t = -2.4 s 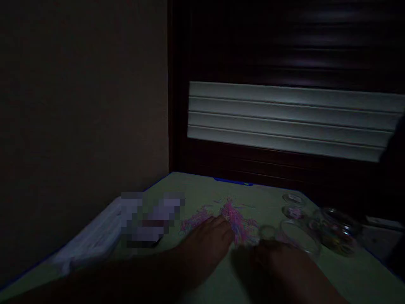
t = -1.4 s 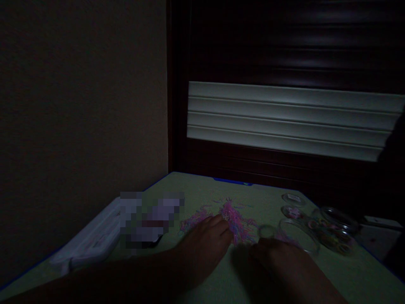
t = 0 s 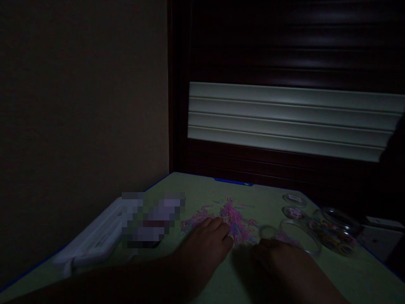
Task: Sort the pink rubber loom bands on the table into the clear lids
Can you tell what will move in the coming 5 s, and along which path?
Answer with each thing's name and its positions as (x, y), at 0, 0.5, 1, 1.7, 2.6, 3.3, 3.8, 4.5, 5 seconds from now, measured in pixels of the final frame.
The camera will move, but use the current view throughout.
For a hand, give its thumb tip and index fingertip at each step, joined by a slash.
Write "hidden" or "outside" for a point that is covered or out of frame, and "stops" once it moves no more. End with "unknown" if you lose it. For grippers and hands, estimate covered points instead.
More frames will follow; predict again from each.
left hand: (227, 248)/(228, 248) (227, 248)/(232, 249) (229, 244)/(231, 249) (240, 258)/(237, 264) (237, 255)/(236, 259) (236, 253)/(236, 258) (235, 254)/(235, 258) (235, 253)/(236, 257) (226, 243)/(229, 244)

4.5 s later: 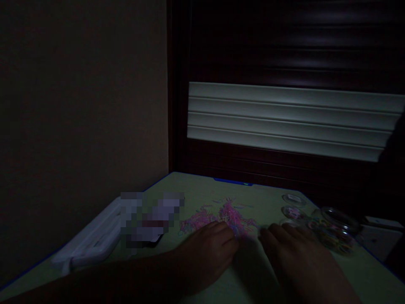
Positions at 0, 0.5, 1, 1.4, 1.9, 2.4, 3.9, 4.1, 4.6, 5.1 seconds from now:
left hand: (233, 252)/(235, 257) (224, 243)/(227, 244) (219, 246)/(226, 244) (226, 250)/(224, 251) (225, 251)/(222, 257) (223, 249)/(222, 254) (235, 237)/(238, 240) (238, 240)/(240, 243) stops
right hand: (280, 248)/(265, 249) (257, 263)/(254, 274) unknown

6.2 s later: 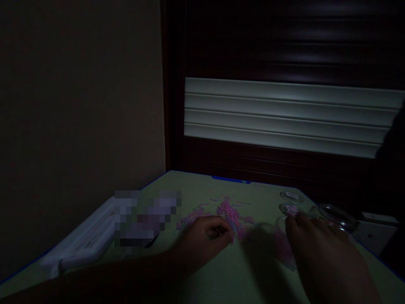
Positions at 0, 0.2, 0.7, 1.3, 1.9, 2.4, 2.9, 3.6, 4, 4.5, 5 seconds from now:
left hand: (232, 236)/(234, 240) (232, 237)/(233, 242) (232, 236)/(233, 240) (227, 229)/(230, 233) (218, 230)/(222, 235) (211, 236)/(218, 233) (215, 228)/(214, 235) (214, 232)/(216, 232) (216, 230)/(220, 231) (217, 232)/(227, 233) (226, 236)/(237, 241)
right hand: (309, 240)/(290, 234) (306, 239)/(287, 235) (307, 239)/(286, 233) (288, 240)/(266, 230) (266, 257)/(252, 266) (267, 260)/(253, 266) (265, 259)/(251, 267) (263, 258)/(251, 266) (262, 259)/(251, 266) (265, 261)/(251, 266) (264, 251)/(243, 246)

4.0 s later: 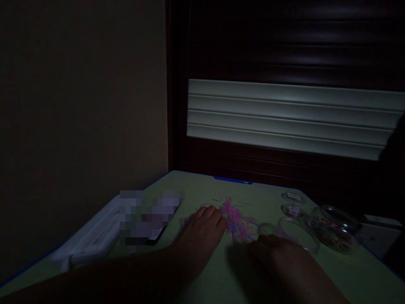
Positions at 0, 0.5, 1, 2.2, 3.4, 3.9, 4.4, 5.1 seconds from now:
left hand: (219, 229)/(223, 230) (220, 231)/(230, 233) (229, 235)/(240, 240) (231, 239)/(243, 241) (229, 232)/(237, 236) (227, 229)/(235, 233) (232, 241)/(236, 246) (235, 248)/(237, 249)
right hand: (265, 258)/(254, 265) (268, 260)/(253, 265) (266, 250)/(246, 246) unknown

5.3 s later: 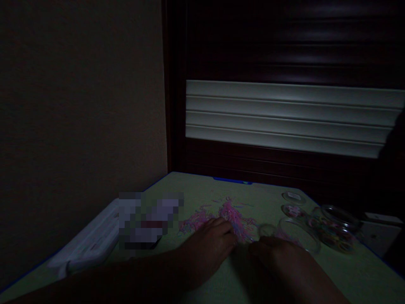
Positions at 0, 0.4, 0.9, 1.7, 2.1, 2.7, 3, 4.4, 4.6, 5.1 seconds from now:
left hand: (235, 247)/(237, 250) (234, 247)/(234, 250) (234, 245)/(235, 248) (233, 244)/(233, 249) (233, 240)/(232, 245) (235, 242)/(240, 242) (238, 245)/(243, 247) (235, 241)/(241, 244) (235, 241)/(240, 243) (232, 239)/(237, 243)
right hand: (265, 258)/(254, 264) (266, 260)/(254, 265) (267, 259)/(252, 264) (263, 259)/(252, 264) (263, 255)/(253, 261) (265, 250)/(251, 250) (264, 246)/(247, 238) (307, 237)/(284, 224) (310, 236)/(289, 229) (299, 237)/(279, 228)

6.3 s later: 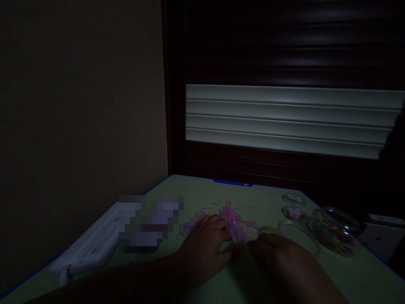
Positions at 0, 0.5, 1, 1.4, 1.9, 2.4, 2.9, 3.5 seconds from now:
left hand: (234, 251)/(233, 246) (230, 239)/(231, 244) (230, 230)/(232, 236) (229, 232)/(236, 238) (234, 241)/(240, 245) stops
right hand: (267, 256)/(253, 263) (263, 256)/(251, 261) (268, 259)/(252, 260) (266, 252)/(249, 249) (267, 256)/(251, 260) (266, 251)/(253, 257) (289, 247)/(268, 241) (314, 244)/(296, 243)

